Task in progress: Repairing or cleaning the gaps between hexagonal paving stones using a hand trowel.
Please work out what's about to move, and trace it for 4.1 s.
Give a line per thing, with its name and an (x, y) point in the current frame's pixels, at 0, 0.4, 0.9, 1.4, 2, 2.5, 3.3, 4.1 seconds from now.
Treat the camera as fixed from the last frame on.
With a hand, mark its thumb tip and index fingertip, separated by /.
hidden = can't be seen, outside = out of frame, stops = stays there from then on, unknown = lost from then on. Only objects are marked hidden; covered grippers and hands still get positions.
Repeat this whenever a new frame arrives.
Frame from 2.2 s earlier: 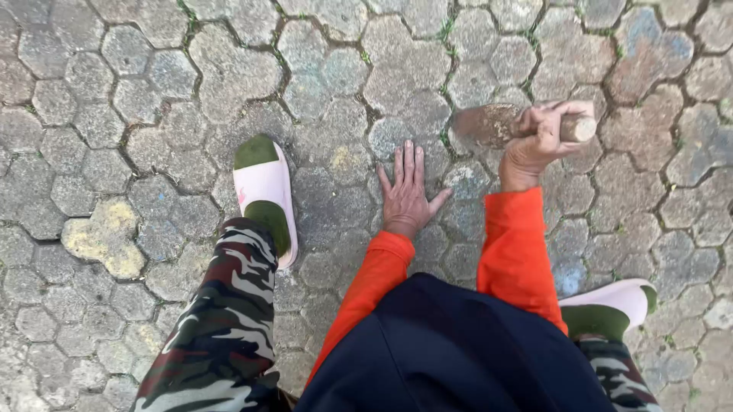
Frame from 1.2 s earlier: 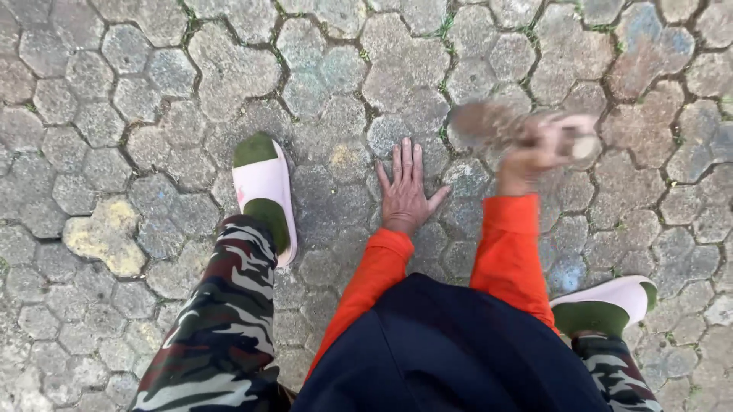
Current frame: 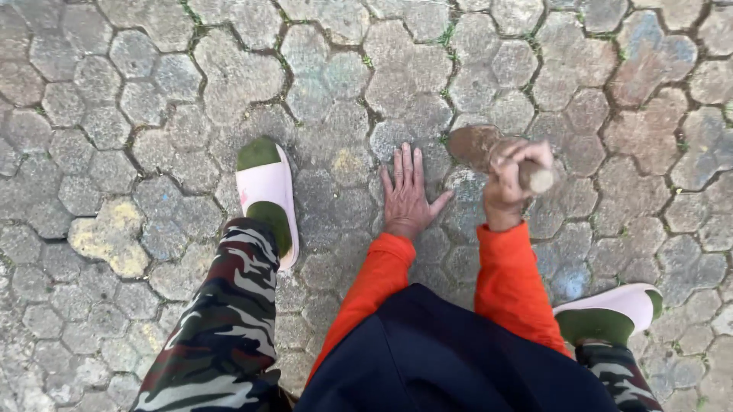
rusty hand trowel with wooden handle: (497, 154) (518, 150) (543, 134) (513, 147) (547, 156) (544, 152) (540, 160) (554, 170)
left hand: (453, 192)/(414, 149) (453, 192)/(414, 148) (453, 191)/(414, 147) (452, 192)/(414, 148) (446, 186)/(414, 150) (441, 143)/(446, 139) (434, 138)/(441, 140) (458, 160)/(453, 144)
right hand: (553, 149)/(528, 148) (549, 139)/(563, 143) (613, 141)/(608, 156) (550, 137)/(564, 140) (597, 159)/(597, 167) (570, 142)/(585, 145) (559, 144)/(565, 152) (598, 163)/(613, 172)

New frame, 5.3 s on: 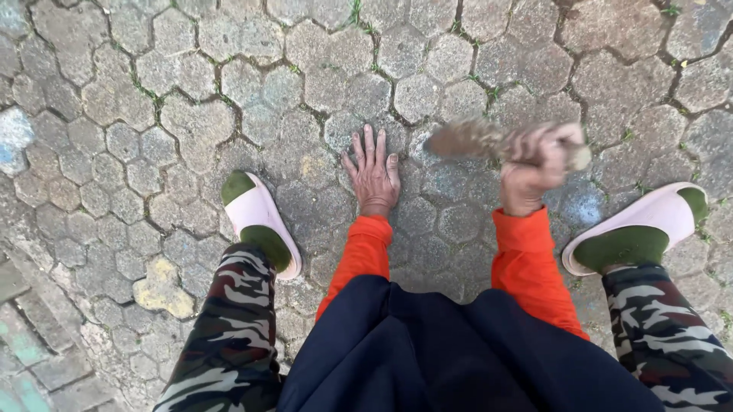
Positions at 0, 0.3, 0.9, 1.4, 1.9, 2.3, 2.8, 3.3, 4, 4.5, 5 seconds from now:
rusty hand trowel with wooden handle: (498, 143) (502, 144) (537, 138) (563, 89) (524, 104) (527, 102) (547, 93) (535, 117) (549, 113) (609, 108) (575, 118)
left hand: (391, 153)/(382, 129) (391, 159)/(379, 134) (412, 154)/(382, 126) (442, 151)/(388, 115) (444, 149)/(391, 114) (441, 153)/(390, 118) (442, 148)/(390, 113) (440, 148)/(387, 113) (442, 152)/(391, 116) (442, 155)/(390, 118) (441, 149)/(391, 112)
right hand: (543, 133)/(544, 143) (539, 149)/(542, 155) (586, 118)/(592, 125) (645, 69)/(638, 89) (563, 79)/(571, 92) (613, 71)/(577, 95) (629, 82)/(612, 101) (579, 100)/(588, 113) (606, 92)/(607, 107) (665, 112)/(651, 126) (639, 105)/(653, 110)

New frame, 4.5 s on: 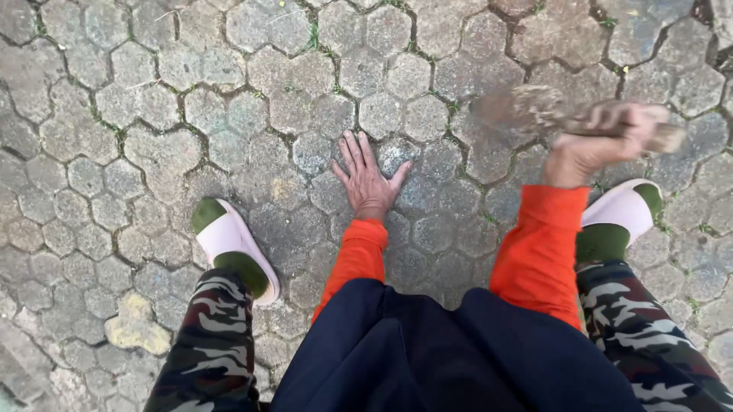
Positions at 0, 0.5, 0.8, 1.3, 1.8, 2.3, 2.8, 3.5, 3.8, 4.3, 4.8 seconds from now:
rusty hand trowel with wooden handle: (561, 116) (531, 127) (525, 122) (555, 116) (554, 126) (544, 148) (580, 150) (578, 152) (565, 150) (536, 160) (569, 161)
right hand: (612, 117)/(600, 130) (587, 112)/(600, 116) (580, 99)/(585, 106) (634, 94)/(627, 117) (626, 120)/(615, 134) (597, 126)/(601, 137) (630, 151)/(626, 158) (634, 138)/(626, 143) (617, 136)/(606, 145) (575, 139)/(606, 126) (624, 146)/(635, 157)

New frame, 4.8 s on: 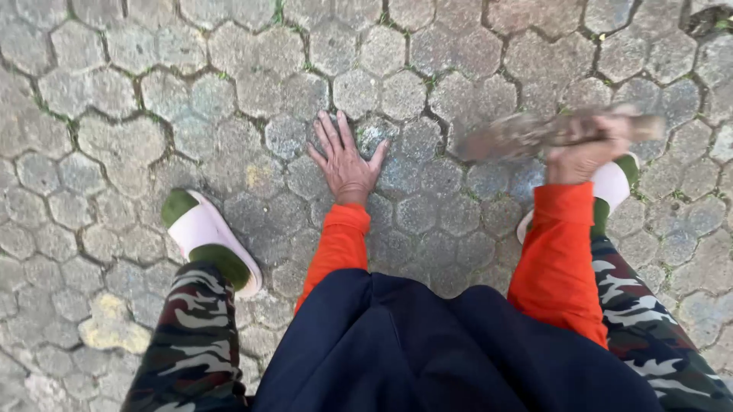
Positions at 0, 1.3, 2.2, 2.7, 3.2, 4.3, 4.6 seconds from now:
rusty hand trowel with wooden handle: (547, 134) (531, 126) (555, 154) (517, 174) (571, 158) (541, 175) (563, 171)
left hand: (386, 141)/(336, 110) (388, 143)/(339, 112) (448, 184)/(415, 126) (450, 180)/(417, 123) (447, 172)/(417, 121) (444, 217)/(423, 135) (442, 216)/(423, 134)
right hand: (602, 116)/(612, 127) (579, 96)/(585, 103) (627, 146)/(631, 155) (563, 160)/(570, 157) (635, 146)/(638, 157) (586, 163)/(600, 165) (622, 164)/(620, 176)

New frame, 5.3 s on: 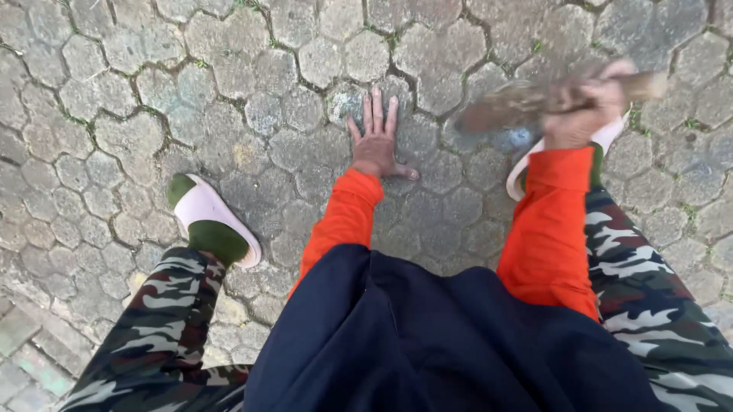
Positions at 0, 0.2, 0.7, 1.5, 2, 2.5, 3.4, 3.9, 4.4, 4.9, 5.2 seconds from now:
rusty hand trowel with wooden handle: (543, 103) (519, 110) (539, 105) (513, 121) (524, 117) (541, 107) (504, 132) (530, 116) (549, 117) (517, 147) (502, 180)
left hand: (415, 184)/(390, 102) (413, 185)/(388, 102) (414, 187)/(388, 104) (411, 193)/(390, 107) (411, 192)/(389, 106) (411, 191)/(387, 107) (414, 189)/(389, 112) (415, 196)/(385, 125) (414, 198)/(385, 126) (405, 210)/(385, 137) (388, 192)/(386, 185)
right hand: (584, 83)/(594, 87) (555, 82)/(567, 88) (571, 87)/(582, 93) (550, 92)/(564, 91) (563, 84)/(576, 85) (579, 83)/(582, 89) (533, 104)/(547, 100) (562, 94)/(569, 95) (585, 112)/(593, 118) (560, 120)/(559, 130) (518, 167)/(526, 156)

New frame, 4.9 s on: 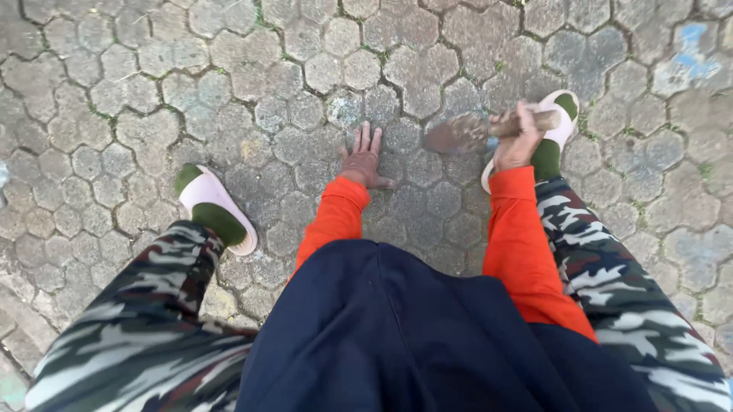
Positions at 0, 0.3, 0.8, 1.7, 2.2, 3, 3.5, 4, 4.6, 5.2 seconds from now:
rusty hand trowel with wooden handle: (487, 129) (474, 152) (469, 181) (463, 154) (488, 114) (488, 168) (458, 190) (508, 164) (465, 155) (492, 161)
left hand: (392, 192)/(376, 127) (378, 177)/(376, 171) (356, 187)/(357, 180) (381, 187)/(377, 154) (383, 194)/(384, 160) (387, 198)/(389, 163) (374, 192)/(381, 159) (382, 200)/(379, 158) (382, 200)/(380, 159) (382, 190)/(380, 156)
right hand: (519, 105)/(519, 114) (486, 138)/(493, 130) (504, 179)/(489, 173) (484, 177)/(490, 158) (500, 166)/(506, 159) (469, 216)/(476, 214) (462, 213)/(465, 226) (479, 204)/(486, 199) (463, 209)/(467, 205) (500, 189)/(517, 185)

